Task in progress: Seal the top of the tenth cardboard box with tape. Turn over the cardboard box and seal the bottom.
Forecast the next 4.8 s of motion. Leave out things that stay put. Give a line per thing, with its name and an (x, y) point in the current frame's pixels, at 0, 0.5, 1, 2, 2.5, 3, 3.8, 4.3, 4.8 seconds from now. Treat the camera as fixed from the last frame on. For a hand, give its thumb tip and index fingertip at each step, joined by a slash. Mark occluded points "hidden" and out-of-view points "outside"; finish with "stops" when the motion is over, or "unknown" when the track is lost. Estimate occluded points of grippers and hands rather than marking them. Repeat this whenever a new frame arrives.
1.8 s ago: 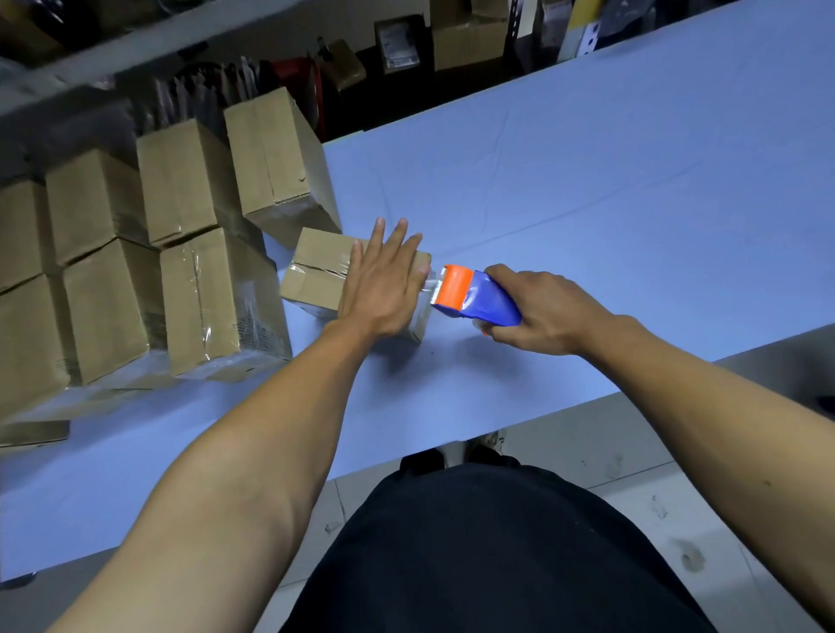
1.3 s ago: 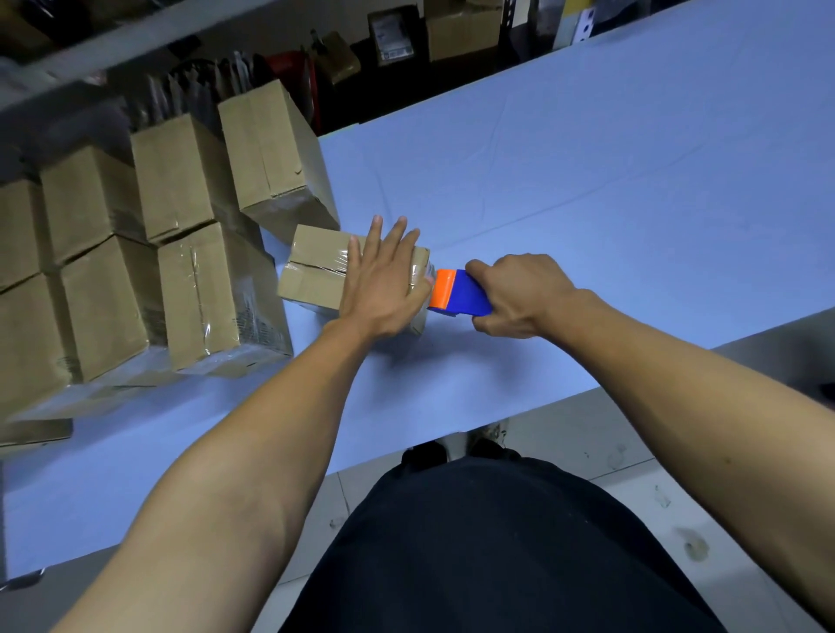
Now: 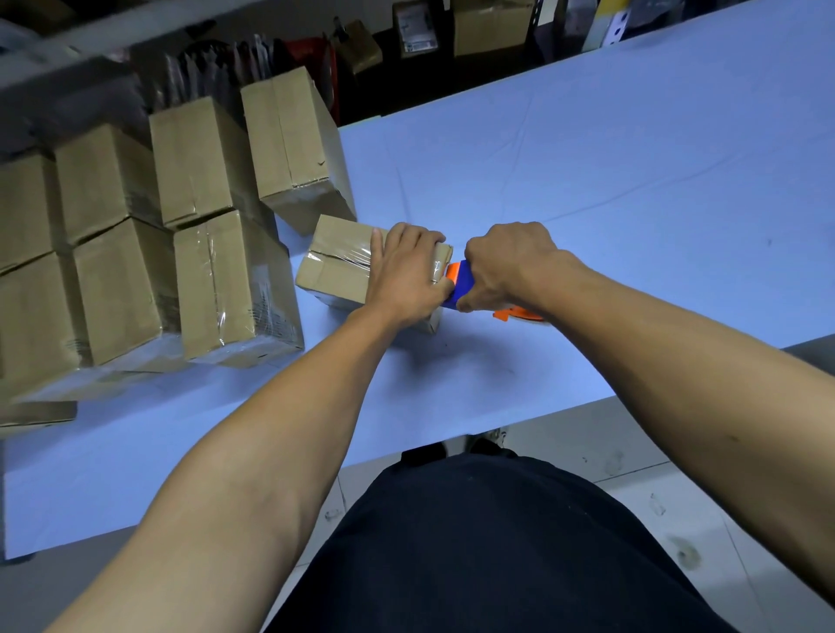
small brown cardboard box: (374, 270) (373, 273) (370, 308) (400, 346) stops
orange and blue tape dispenser: (480, 288) (470, 283) (512, 259) (458, 215) (466, 221) (466, 225) (459, 246) (490, 265) (492, 267)
left hand: (445, 277)/(439, 240) (445, 268)/(436, 241) (421, 247)/(393, 248) (400, 194)/(405, 206) (404, 188)/(411, 207) (412, 214)/(419, 214) (400, 219)/(405, 233) (377, 232)/(379, 245) (381, 237)/(380, 258)
right hand: (460, 294)/(483, 269) (474, 286)/(485, 280) (494, 267)/(517, 243) (429, 230)/(436, 179) (438, 239)/(445, 186) (444, 242)/(446, 187) (458, 278)/(463, 230) (489, 287)/(494, 253) (483, 289)/(491, 256)

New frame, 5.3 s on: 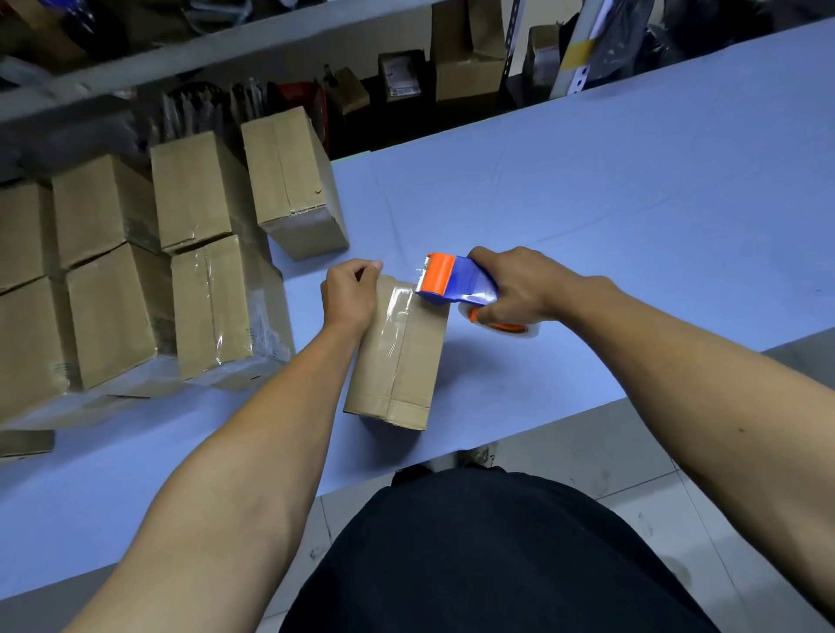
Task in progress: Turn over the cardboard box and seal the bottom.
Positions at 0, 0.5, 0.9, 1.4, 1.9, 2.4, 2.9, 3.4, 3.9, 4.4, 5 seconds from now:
orange and blue tape dispenser: (474, 288) (476, 294) (486, 290) (527, 299) (517, 296) (512, 294) (533, 306) (509, 296) (494, 287) (481, 285) (447, 319)
left hand: (376, 261)/(380, 274) (387, 262)/(393, 299) (376, 271)/(376, 298) (377, 271)/(379, 300) (386, 277)/(365, 262) (455, 328)/(433, 268) (443, 318)/(433, 268) (453, 319)/(433, 266) (397, 299)/(386, 260) (400, 302)/(354, 289) (392, 300)/(369, 298)
right hand: (468, 308)/(474, 277) (469, 310)/(474, 276) (475, 309)/(482, 277) (504, 319)/(520, 291) (498, 318)/(515, 290) (493, 324)/(509, 297) (493, 327)/(507, 286) (472, 311)/(498, 287) (487, 314)/(507, 255) (485, 318)/(484, 284) (442, 285)/(434, 290)

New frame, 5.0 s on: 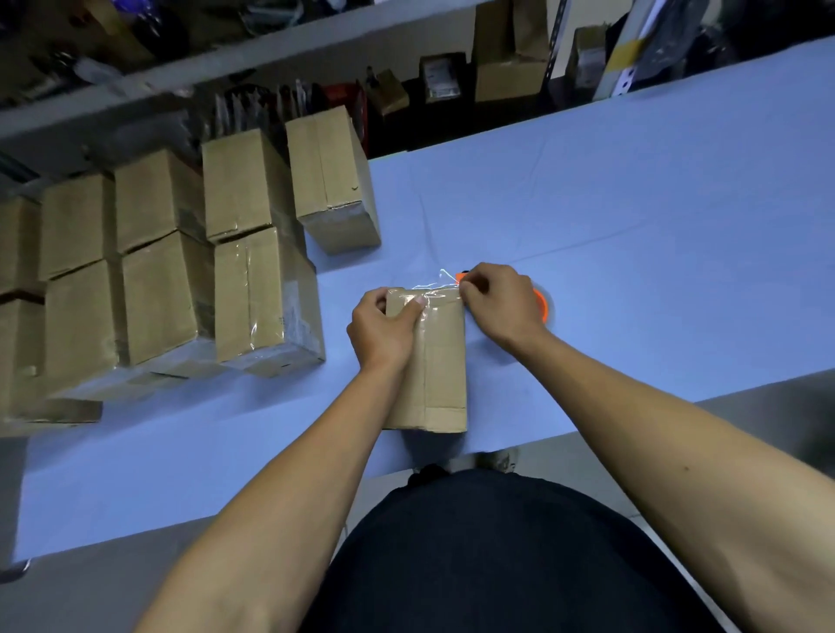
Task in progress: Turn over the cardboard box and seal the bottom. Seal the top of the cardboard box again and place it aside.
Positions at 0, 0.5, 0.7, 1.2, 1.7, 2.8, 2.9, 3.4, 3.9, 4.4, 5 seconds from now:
small brown cardboard box: (427, 359) (392, 256) (381, 262) (378, 267) (379, 263) (400, 337) (403, 335) (390, 317) (393, 312) (398, 321) (394, 326)
orange and blue tape dispenser: (532, 300) (532, 300) (532, 300) (532, 300) (532, 300) (532, 300) (532, 300) (532, 300) (532, 300) (532, 300) (498, 300)
left hand: (421, 296)/(398, 292) (368, 229)/(354, 223) (358, 261)/(351, 254) (363, 297)/(364, 301) (390, 277)/(371, 263) (380, 306)/(386, 318) (382, 301)/(386, 317) (362, 301)/(300, 266) (384, 297)/(356, 285) (394, 311)/(352, 283) (403, 317)/(385, 278)
right hand: (472, 283)/(464, 288) (429, 219)/(426, 209) (420, 243)/(420, 239) (422, 273)/(430, 285) (392, 278)/(412, 255) (408, 298)/(403, 301) (411, 299)/(410, 294) (413, 351)/(402, 282) (436, 311)/(423, 268) (419, 315)/(418, 269) (490, 335)/(499, 296)

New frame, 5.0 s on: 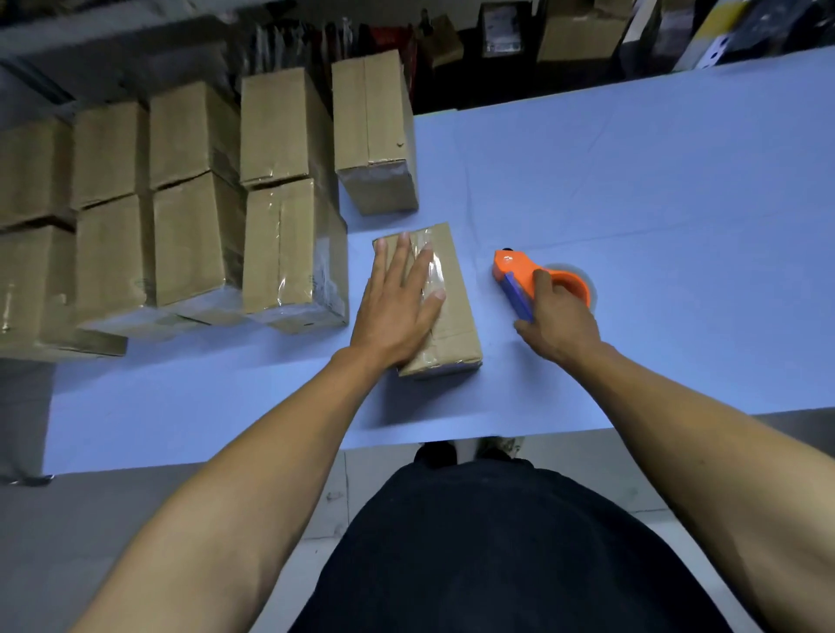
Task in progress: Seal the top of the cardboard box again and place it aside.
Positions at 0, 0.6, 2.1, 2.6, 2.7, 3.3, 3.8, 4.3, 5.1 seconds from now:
small brown cardboard box: (428, 300) (444, 311) (430, 315) stops
orange and blue tape dispenser: (539, 285) (535, 246) (435, 163) (436, 176) (441, 185) (462, 198) (489, 203) (481, 212) (482, 215)
left hand: (438, 291)/(422, 247) (451, 291)/(442, 260) (393, 169)/(392, 174) (384, 185)/(380, 185) (380, 195)/(376, 196) (390, 204)/(389, 204) (352, 199)/(349, 198) (357, 242)/(349, 238) (365, 252)/(357, 247)
right hand: (524, 320)/(539, 281) (544, 258)/(543, 241) (447, 206)/(458, 149) (454, 216)/(468, 175) (458, 222)/(474, 185) (473, 223)/(468, 170) (498, 224)/(479, 161) (493, 231)/(468, 173) (495, 234)/(469, 177)

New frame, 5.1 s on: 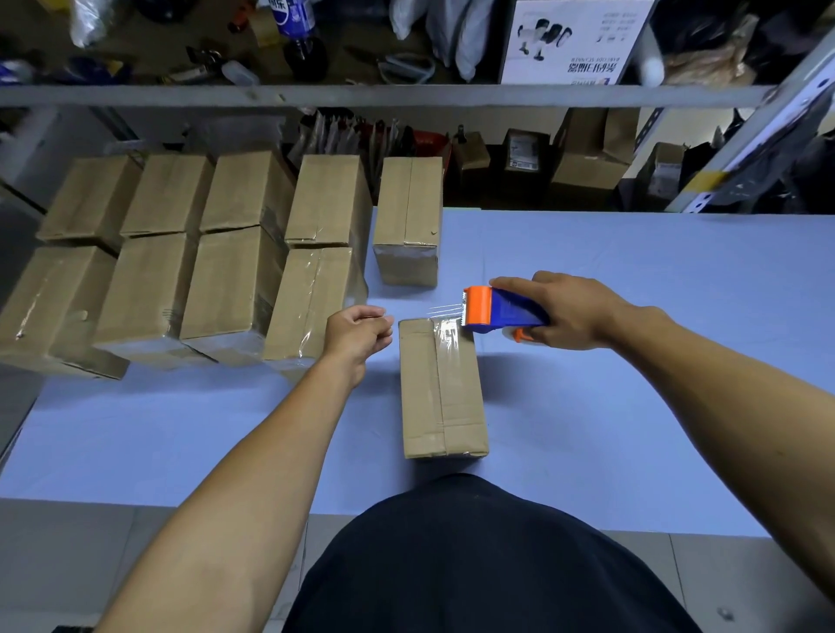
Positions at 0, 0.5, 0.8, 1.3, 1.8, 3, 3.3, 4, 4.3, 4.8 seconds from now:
orange and blue tape dispenser: (510, 312) (516, 306) (532, 308) (551, 332) (585, 355) (591, 332) (579, 331) (550, 331) (538, 337) (528, 370)
left hand: (389, 321)/(383, 315) (402, 320)/(399, 314) (412, 323)/(413, 331) (432, 329)/(414, 301) (468, 379)/(460, 323) (470, 379)/(464, 322) (472, 378)/(464, 323) (484, 380)/(469, 328) (475, 370)/(470, 332) (422, 334)/(410, 310)
right hand: (511, 325)/(494, 273) (516, 326)/(502, 275) (523, 329)/(510, 281) (520, 337)/(509, 285) (519, 356)/(518, 296) (512, 335)/(515, 319) (512, 330)/(509, 321) (510, 339)/(518, 298) (513, 369)/(502, 328) (504, 334)/(499, 326)

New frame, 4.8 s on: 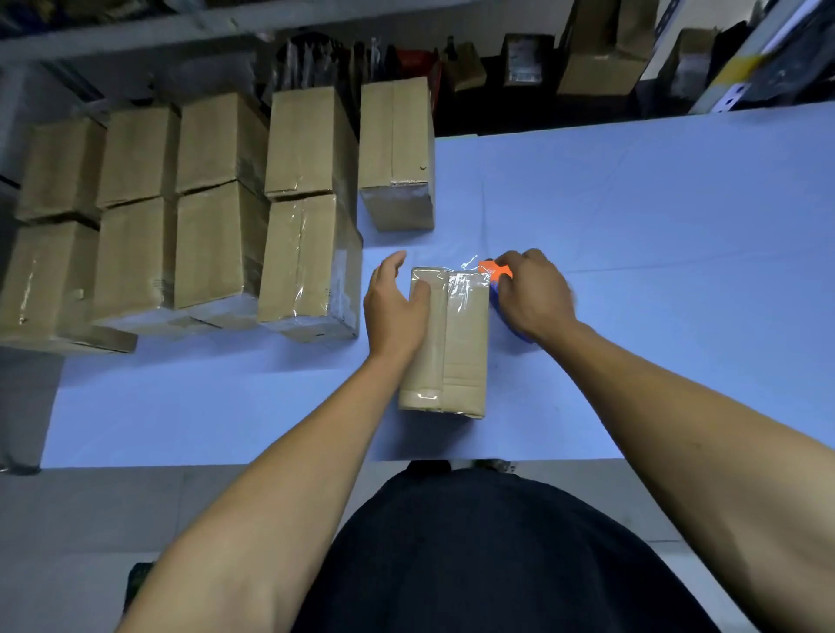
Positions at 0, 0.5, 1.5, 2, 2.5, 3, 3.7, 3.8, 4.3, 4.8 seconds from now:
small brown cardboard box: (446, 342) (444, 344) (422, 271) (412, 251) (417, 253) (416, 253) (421, 319) (421, 321) (420, 300) (405, 258)
left hand: (418, 281)/(404, 256) (415, 278)/(412, 275) (382, 231)/(380, 241) (384, 256)/(384, 266) (407, 269)/(375, 251) (394, 268)/(376, 250) (407, 289)/(403, 281) (406, 293)/(406, 289) (416, 299)/(383, 270) (405, 248)/(377, 231)
right hand: (506, 273)/(501, 264) (481, 270)/(473, 274) (449, 218)/(457, 236) (447, 240)/(456, 254) (439, 258)/(450, 242) (456, 250)/(458, 231) (424, 276)/(425, 274) (424, 288)/(425, 281) (423, 286)/(445, 255) (412, 238)/(440, 216)

